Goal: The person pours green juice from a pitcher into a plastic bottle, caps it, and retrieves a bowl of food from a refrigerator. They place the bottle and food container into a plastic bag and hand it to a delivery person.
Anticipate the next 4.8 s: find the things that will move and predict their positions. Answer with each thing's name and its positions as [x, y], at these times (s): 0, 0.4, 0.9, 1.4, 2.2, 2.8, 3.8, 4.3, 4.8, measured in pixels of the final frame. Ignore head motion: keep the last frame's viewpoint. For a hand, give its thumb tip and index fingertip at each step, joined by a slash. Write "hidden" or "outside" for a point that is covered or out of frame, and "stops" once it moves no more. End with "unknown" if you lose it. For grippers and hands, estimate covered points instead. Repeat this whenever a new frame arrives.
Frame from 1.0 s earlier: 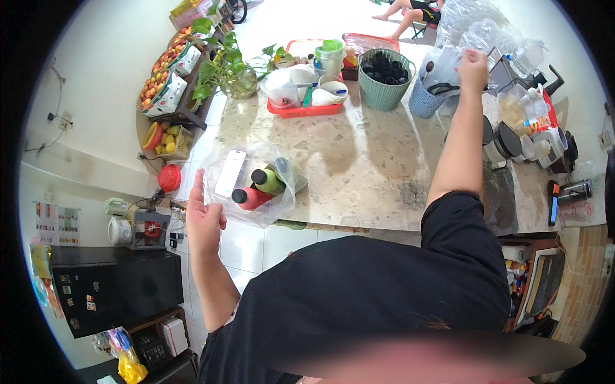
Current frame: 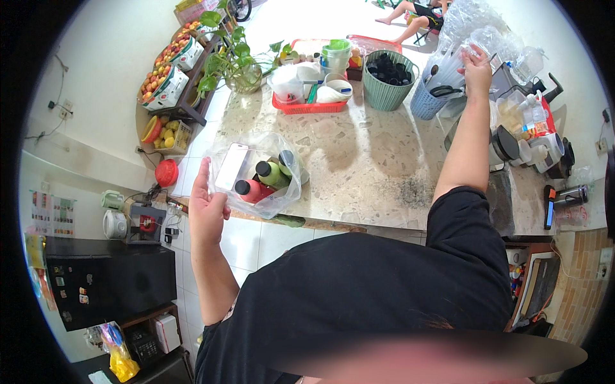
clear plastic bag of juice bottles: [263, 176] [263, 176] [263, 176] [263, 176] [263, 176] [263, 176] [127, 229] [107, 176] [132, 105]
wrapped drinking straws: [455, 64] [461, 62] [472, 61] [451, 69] [361, 86] [483, 89] [116, 198] hidden hidden
left hand: [223, 196]/[210, 160] [224, 197]/[210, 161] [224, 198]/[210, 162] [225, 199]/[210, 165] [220, 194]/[212, 155] [220, 184]/[200, 146] [117, 210]/[124, 207] [97, 165]/[101, 165] [122, 92]/[125, 91]
right hand: [463, 50]/[468, 47] [472, 45]/[474, 39] [493, 36]/[493, 36] [484, 33]/[481, 31] [320, 114]/[331, 108] [461, 80]/[475, 80] [120, 204]/[116, 192] [113, 188]/[105, 176] [133, 95]/[130, 93]

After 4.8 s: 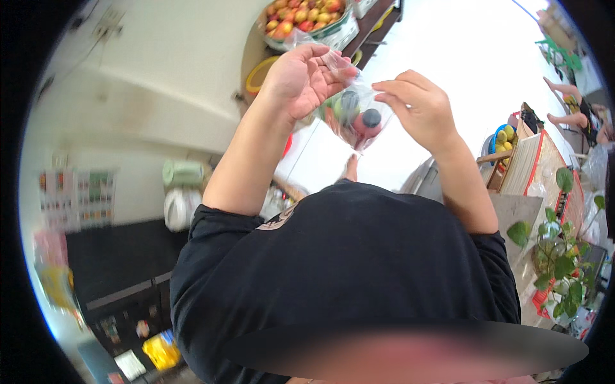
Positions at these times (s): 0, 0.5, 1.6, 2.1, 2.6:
clear plastic bag of juice bottles: [351, 110] outside hidden hidden hidden
right hand: [383, 99]/[379, 88] [489, 99]/[491, 102] [514, 49]/[515, 55] outside [527, 9]/[528, 12]

